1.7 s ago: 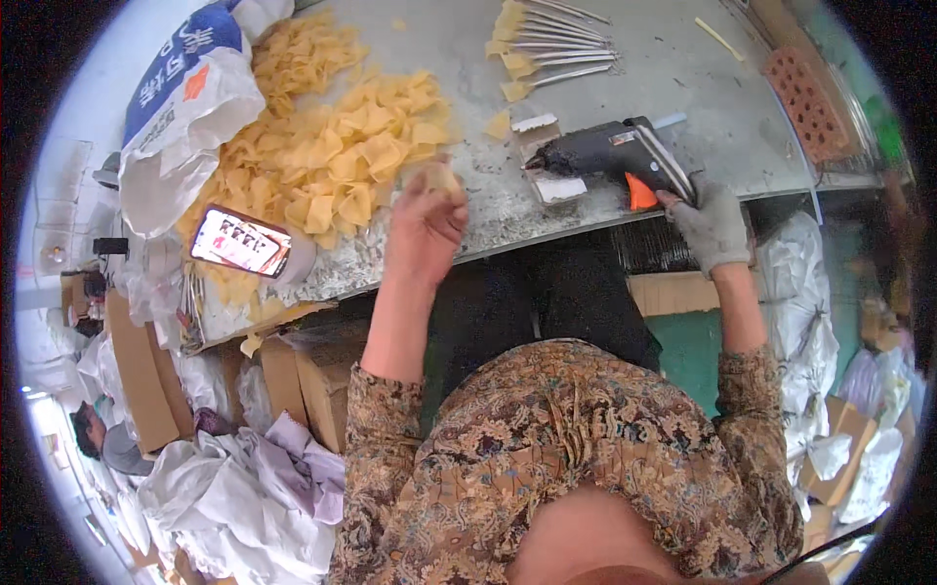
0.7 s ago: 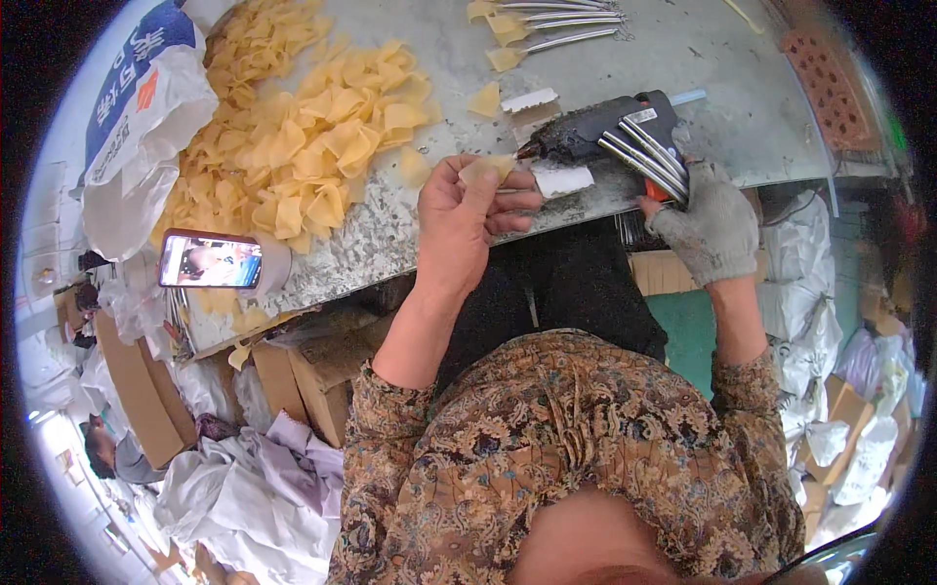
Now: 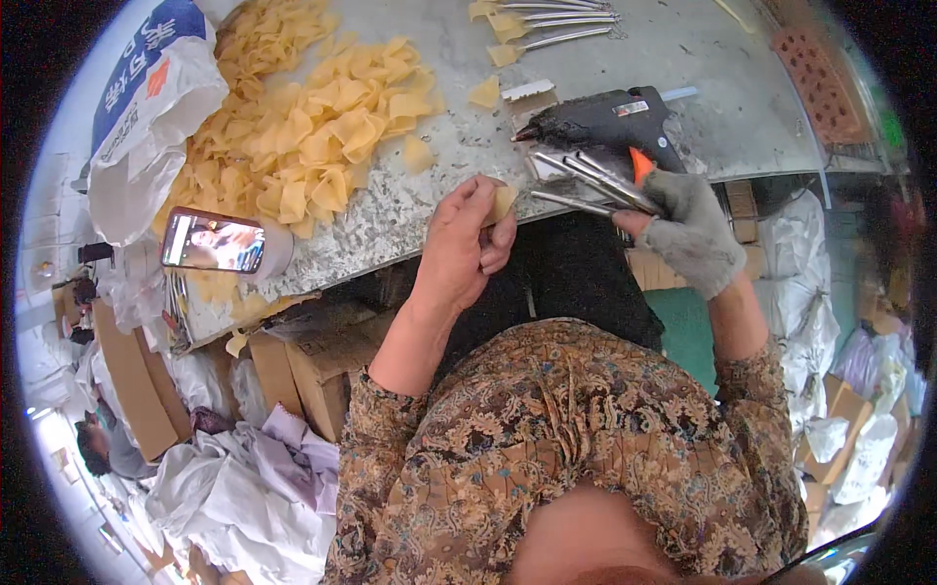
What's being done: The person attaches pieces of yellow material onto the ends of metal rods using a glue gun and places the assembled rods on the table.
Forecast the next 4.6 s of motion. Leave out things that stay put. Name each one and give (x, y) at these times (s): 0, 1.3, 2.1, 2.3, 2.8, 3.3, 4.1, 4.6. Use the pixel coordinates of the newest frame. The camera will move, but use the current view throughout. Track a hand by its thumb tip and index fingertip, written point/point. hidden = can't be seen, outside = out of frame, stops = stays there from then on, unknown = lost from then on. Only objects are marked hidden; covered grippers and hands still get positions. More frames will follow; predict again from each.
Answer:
bunch of metal rods: (597, 183) (618, 4) (739, 70) (718, 85) (650, 127) (648, 141) (646, 185) (589, 200)
yellow piece: (501, 202) (518, 21) hidden hidden hidden hidden hidden hidden
yellow piece: (485, 94) (488, 95) (484, 135) (483, 145) (481, 169) (495, 155) (483, 210) (475, 220)
left hand: (486, 180)/(504, 193) (479, 118)/(467, 99) (470, 128)/(483, 108) (444, 174)/(450, 155) (475, 165)/(481, 167) (497, 150)/(500, 159) (472, 201)/(487, 211) (454, 196)/(481, 212)
right hand: (620, 217)/(633, 215) (606, 15)/(608, 1) (715, 75)/(709, 72) (702, 118)/(702, 112) (650, 163)/(667, 145) (638, 192)/(678, 167) (655, 229)/(652, 217) (598, 244)/(610, 241)

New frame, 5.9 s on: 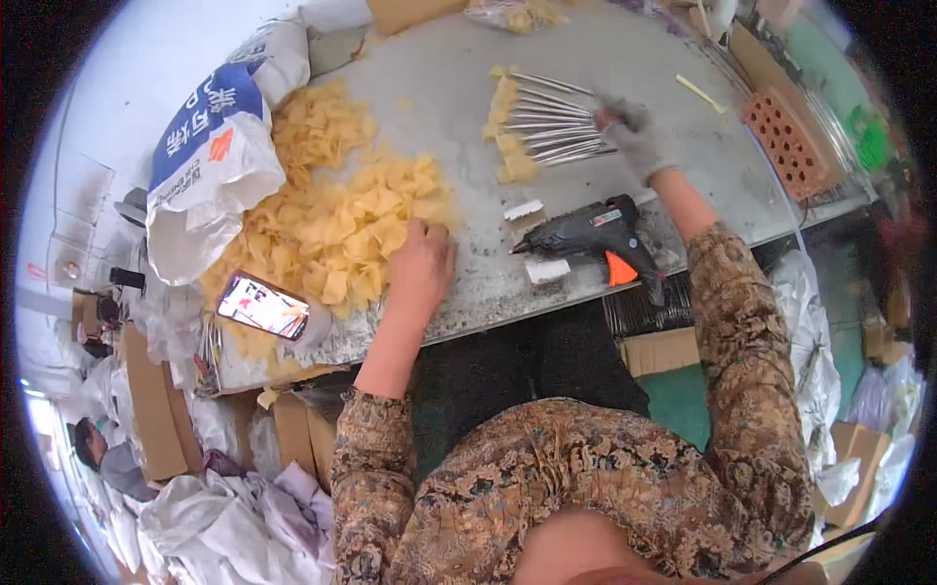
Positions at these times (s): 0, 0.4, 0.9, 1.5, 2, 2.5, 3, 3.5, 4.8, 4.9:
bunch of metal rods: (618, 113) (697, 141) (655, 221) (619, 240) (621, 242) (564, 293) (550, 315) (601, 122) (625, 236) (623, 238)
yellow piece: hidden hidden (487, 259) (498, 260) (494, 260) (491, 298) (504, 320) (519, 190) stops
left hand: (450, 249)/(441, 231) (449, 267)/(453, 248) (471, 255)/(485, 245) (500, 257)/(503, 265) (499, 255)/(499, 260) (480, 281)/(493, 296) (496, 299)/(517, 310) (470, 234)/(465, 216) (474, 262)/(479, 254) (480, 258)/(484, 254)
right hand: (592, 130)/(594, 132) (697, 141)/(700, 128) (665, 246)/(675, 228) (619, 281)/(647, 237) (630, 271)/(648, 241) (585, 308)/(601, 304) (567, 331)/(585, 321) (583, 122)/(589, 126) (622, 276)/(648, 259) (620, 286)/(647, 255)

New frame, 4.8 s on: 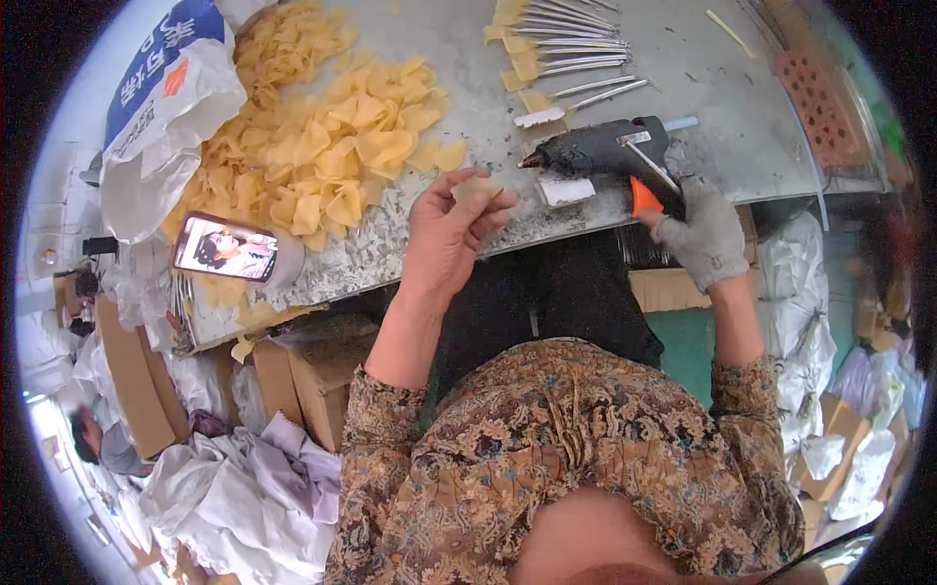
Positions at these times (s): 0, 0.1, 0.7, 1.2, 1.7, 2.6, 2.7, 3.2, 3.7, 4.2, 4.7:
bunch of metal rods: (653, 167) (650, 168) (654, 172) (566, 221) (558, 254) hidden hidden hidden hidden hidden hidden
pile of yellow-tipped metal rods: (556, 32) (556, 32) (556, 32) (556, 32) (556, 32) (542, 14) (535, 4) (545, 6) stops
yellow piece: (477, 190) (475, 185) (500, 183) (504, 219) (517, 251) hidden hidden hidden hidden hidden hidden
left hand: (476, 183)/(481, 174) (483, 178)/(487, 174) (507, 175)/(504, 175) (490, 201)/(508, 215) (498, 225)/(525, 246) (457, 164)/(443, 147) (455, 164)/(444, 145) (465, 170)/(452, 157) (449, 152)/(438, 130) (444, 159)/(437, 154) (445, 157)/(436, 150)
right hand: (648, 212)/(676, 196) (644, 222)/(675, 191) (658, 213)/(674, 181) (603, 236)/(612, 220) (577, 271)/(591, 251) (574, 53)/(568, 13) (566, 38)/(567, 10) (693, 76)/(698, 43) (699, 272)/(700, 269) (655, 251)/(659, 244) (663, 245)/(667, 242)

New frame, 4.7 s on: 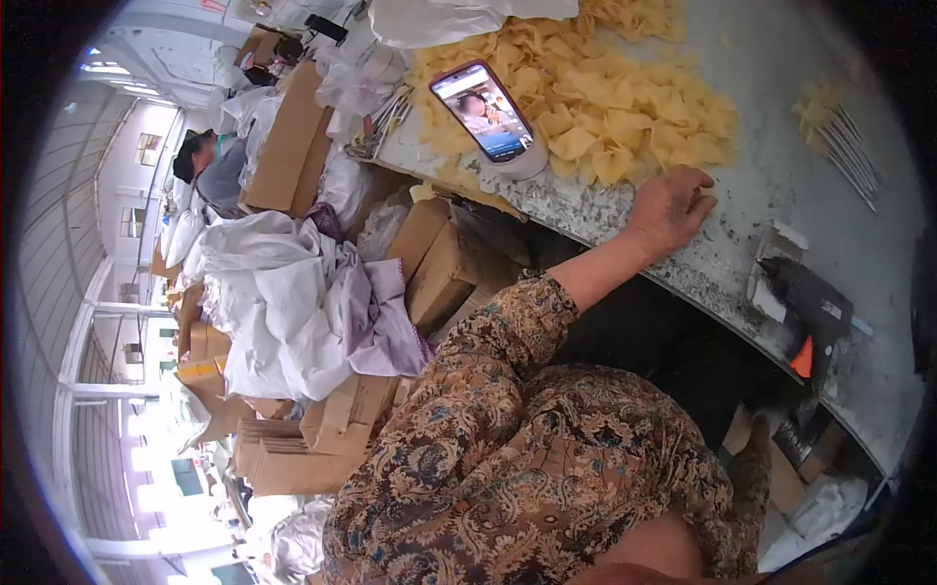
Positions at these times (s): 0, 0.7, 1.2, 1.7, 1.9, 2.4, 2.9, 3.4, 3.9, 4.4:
bunch of metal rods: hidden hidden (708, 348) (662, 356) (678, 361) (887, 433) (840, 348) (810, 339) (829, 361) (771, 335)
yellow piece: hidden hidden hidden hidden hidden (640, 317) (706, 247) (725, 254) (710, 270) (692, 301)
left hand: (706, 197)/(702, 186) (710, 178)/(712, 171) (672, 385)/(700, 351) (656, 389)/(656, 379) (644, 379)/(652, 365) (636, 314)/(643, 317) (714, 248)/(713, 252) (741, 256)/(739, 263) (725, 277)/(726, 276) (698, 281)/(703, 296)
right hand: (772, 404)/(776, 404) (800, 458)/(796, 456) (705, 396)/(715, 367) (638, 405)/(650, 381) (655, 409)/(666, 383) (900, 428)/(900, 416) (826, 365)/(833, 368) (788, 369)/(825, 368) (817, 388)/(827, 391) (752, 366)/(762, 362)

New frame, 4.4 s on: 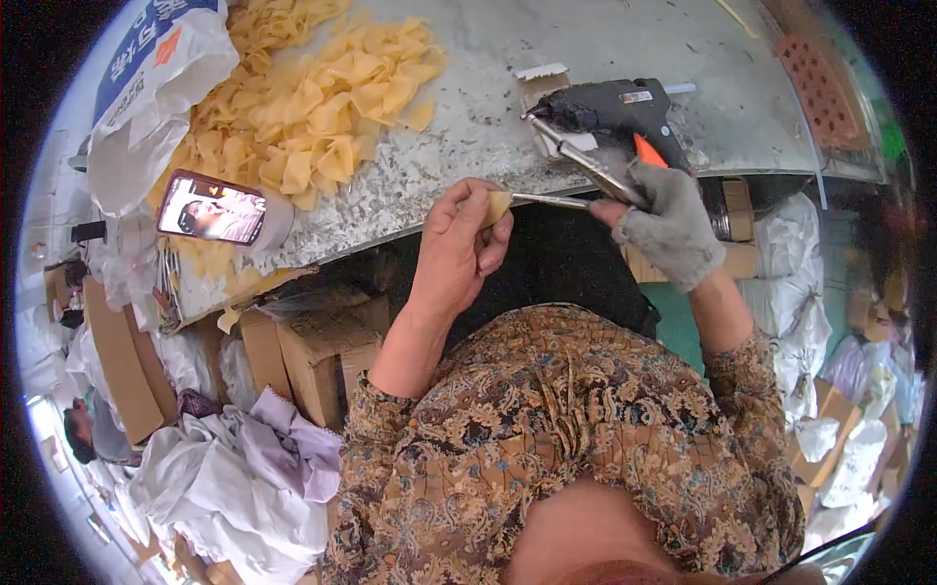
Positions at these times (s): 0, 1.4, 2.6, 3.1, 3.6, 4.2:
bunch of metal rods: (593, 167) (754, 79) (668, 127) (643, 137) (643, 138) (600, 169)
yellow piece: (496, 206) outside stops
yellow piece: hidden hidden hidden (490, 124) (502, 123) (514, 169)
left hand: (480, 186)/(499, 194) (429, 119)/(417, 107) (391, 149)/(395, 134) (487, 134)/(490, 137) (503, 130)/(503, 136) (491, 158)/(508, 176)
right hand: (599, 207)/(607, 196) (718, 80)/(708, 85) (670, 161)/(686, 157) (638, 182)/(676, 166) (643, 176)/(679, 161) (616, 207)/(639, 209)

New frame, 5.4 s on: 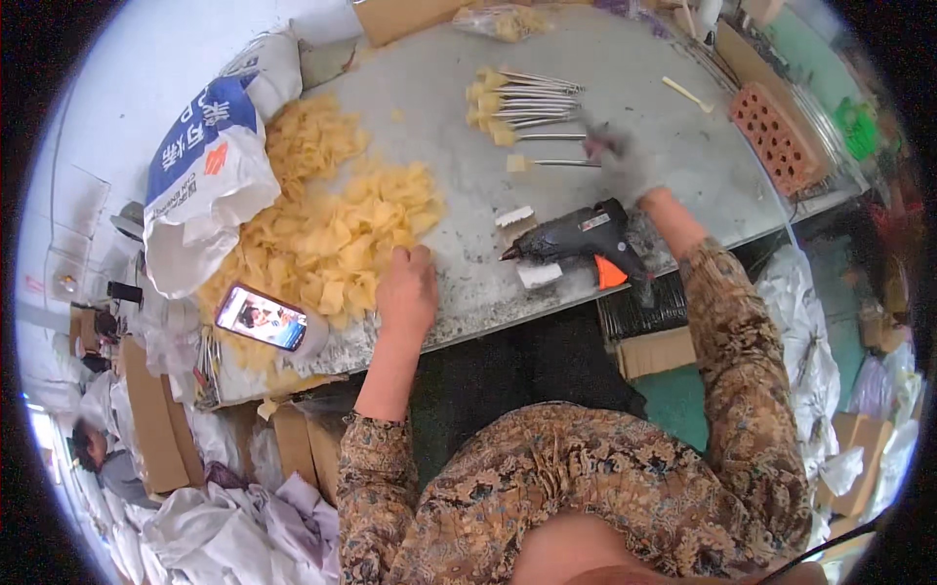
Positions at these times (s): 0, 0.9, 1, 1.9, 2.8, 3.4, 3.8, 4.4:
bunch of metal rods: (605, 145) (611, 239) (608, 242) (601, 266) (563, 282) (680, 151) (625, 244) (610, 250)
yellow piece: hidden (471, 274) (472, 267) (487, 292) (492, 313) (507, 147) stops
yellow piece: hidden (399, 293) (399, 293) (399, 293) (399, 293) (428, 284) (448, 278) (481, 261)
left hand: (429, 272)/(421, 252) (464, 272)/(469, 263) (466, 265)/(472, 261) (478, 287)/(486, 291) (498, 308)/(504, 321) (425, 297)/(416, 283) (454, 272)/(456, 271) (486, 260)/(490, 266)
right hand: (593, 146)/(591, 137) (612, 276)/(640, 258) (603, 284)/(641, 263) (619, 292)/(626, 287) (563, 305)/(585, 298) (652, 160)/(646, 160) (627, 264)/(650, 261) (604, 282)/(639, 258)

